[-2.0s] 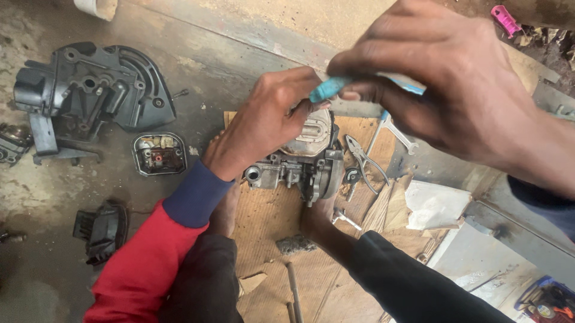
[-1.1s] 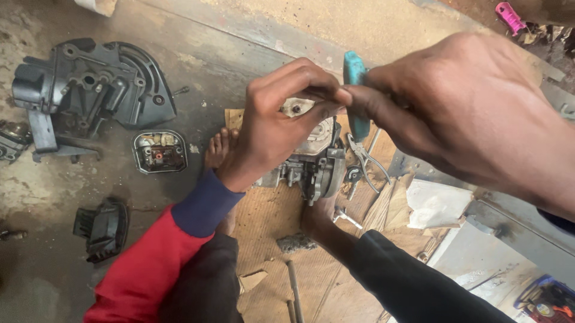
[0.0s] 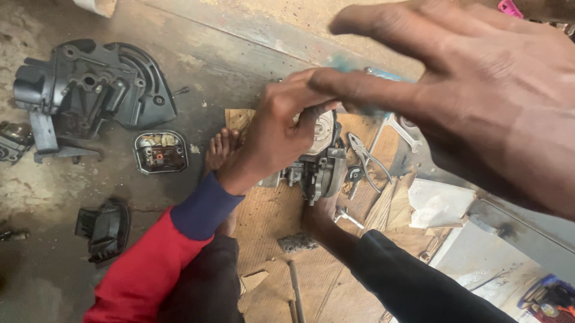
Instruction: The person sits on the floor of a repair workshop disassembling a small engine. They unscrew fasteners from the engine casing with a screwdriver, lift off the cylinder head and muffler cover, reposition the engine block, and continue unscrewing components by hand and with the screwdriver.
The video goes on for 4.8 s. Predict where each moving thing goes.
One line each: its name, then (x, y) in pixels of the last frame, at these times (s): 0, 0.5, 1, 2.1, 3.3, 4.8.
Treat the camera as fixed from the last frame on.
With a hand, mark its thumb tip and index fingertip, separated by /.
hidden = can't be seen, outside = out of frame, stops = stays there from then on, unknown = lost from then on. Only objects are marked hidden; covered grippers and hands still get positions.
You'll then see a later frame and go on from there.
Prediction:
teal T-handle screwdriver: (349, 72) (354, 92) (354, 89) (342, 95) (367, 91) (374, 173)
left hand: (320, 102)/(347, 88) (338, 101)/(347, 93) (341, 100)/(340, 92) (320, 110)/(323, 100) (320, 109)/(320, 100) (159, 222)/(92, 196)
right hand: (365, 98)/(376, 77) (384, 70)/(368, 37) (383, 99)/(424, 98) (342, 114)/(319, 71) (339, 69)/(328, 37) (368, 153)/(375, 140)

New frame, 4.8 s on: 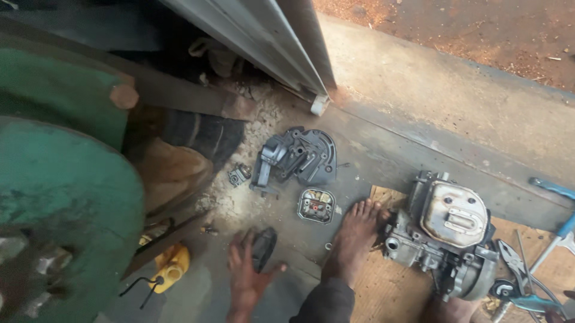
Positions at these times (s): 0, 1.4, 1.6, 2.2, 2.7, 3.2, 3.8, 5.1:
small dark ribbed plastic cover: (261, 249) (317, 219) (326, 218) (388, 227) (442, 233) (454, 244) stops
left hand: (284, 262)/(252, 223) (307, 231)/(301, 207) (316, 230)/(311, 207) (378, 243)/(379, 214) (420, 245)/(423, 216) (437, 257)/(450, 231) (435, 248)/(452, 228) (434, 248)/(452, 228)
right hand: (527, 278)/(540, 264) (336, 167)/(325, 143) (357, 161)/(351, 174) (428, 245)/(420, 225) (467, 262)/(464, 240) (482, 269)/(493, 244) (483, 268)/(490, 247) (479, 278)/(480, 262)

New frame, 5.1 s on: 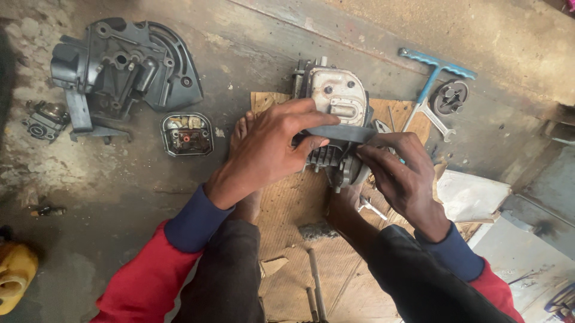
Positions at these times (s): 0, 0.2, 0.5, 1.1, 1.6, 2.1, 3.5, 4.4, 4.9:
teal T-handle screwdriver: (402, 163) (402, 163) (402, 163) (402, 163) (453, 161) (447, 185) (397, 166) (411, 153) (411, 177)
right hand: (363, 159)/(363, 146) (366, 160)/(363, 145) (362, 160)/(363, 148) (412, 159)/(414, 141) (446, 167)/(454, 152) (447, 182)/(462, 171) (406, 186)/(393, 153) (435, 179)/(428, 139) (402, 186)/(385, 155)

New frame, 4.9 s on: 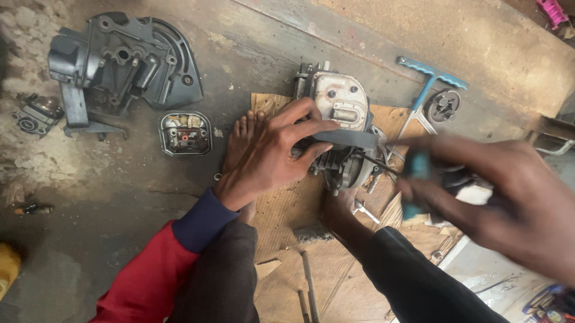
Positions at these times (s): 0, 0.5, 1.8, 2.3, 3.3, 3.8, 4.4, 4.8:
teal T-handle screwdriver: (411, 181) (401, 176) (404, 180) (409, 172) (411, 182) (408, 183) (396, 183) (395, 200)
right hand: (401, 190)/(384, 159) (402, 194)/(395, 150) (406, 202)/(386, 164) (411, 194)/(404, 145) (404, 207)/(392, 165) (380, 202)/(363, 153) (404, 217)/(408, 158) (394, 183)/(368, 143)

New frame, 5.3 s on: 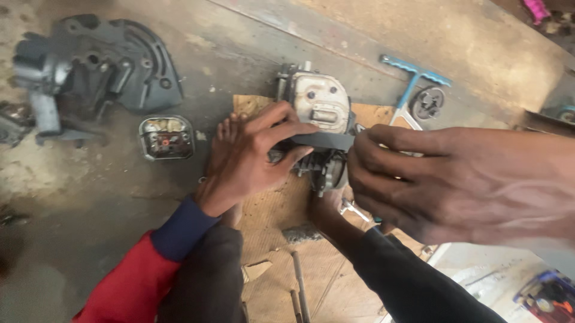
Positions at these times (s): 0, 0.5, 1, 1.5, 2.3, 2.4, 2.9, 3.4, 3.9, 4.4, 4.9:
teal T-handle screwdriver: (377, 219) (362, 207) (392, 182) (442, 162) (415, 170) stops
small metal engine block: (316, 122) (316, 122) (316, 122) (309, 137) (299, 132) (298, 130) (311, 134) (300, 127) (320, 126) (321, 121) (321, 117)
small dark ribbed plastic cover: (321, 141) (321, 145) (321, 145) (310, 74) stops
left hand: (307, 153)/(318, 128) (308, 155)/(315, 132) (306, 160)/(318, 132) (273, 171)/(256, 125) (268, 177)/(250, 112) (268, 179)/(256, 112) (275, 176)/(269, 109) (271, 185)/(275, 123) (301, 187)/(317, 126) (281, 138)/(261, 95) (275, 121)/(257, 111)
right hand: (402, 204)/(358, 179) (391, 220)/(371, 191) (365, 224)/(372, 178) (413, 174)/(437, 150) (296, 179)/(310, 90) (288, 170)/(298, 84) (318, 161)/(322, 80) (326, 168)/(344, 90) (352, 182)/(359, 94) (313, 194)/(316, 116) (323, 185)/(320, 108)

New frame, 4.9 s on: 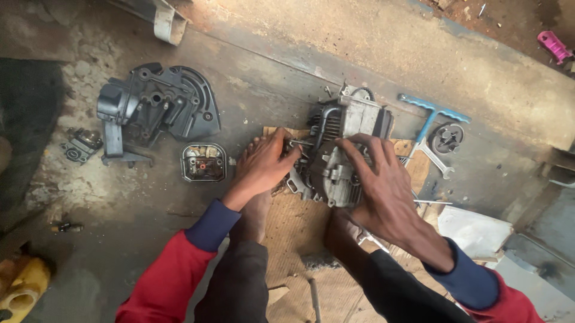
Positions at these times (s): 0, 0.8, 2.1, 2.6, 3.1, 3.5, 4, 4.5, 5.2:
small metal engine block: (341, 148) (347, 152) (357, 152) (355, 151) (357, 152) (356, 151) (351, 163) (354, 153) (353, 150)
left hand: (298, 150)/(282, 140) (313, 175)/(300, 142) (343, 186)/(337, 147) (344, 183)/(338, 143) (344, 183)/(339, 144) (343, 185)/(337, 147) (332, 206)/(329, 169) (341, 187)/(334, 151) (340, 182)/(333, 149)
right hand: (342, 213)/(341, 140) (355, 212)/(382, 155) (356, 203)/(355, 172) (370, 201)/(367, 175) (371, 213)/(355, 185) (383, 186)/(351, 177) (372, 232)/(345, 214) (376, 220)/(359, 186) (392, 201)/(362, 187)

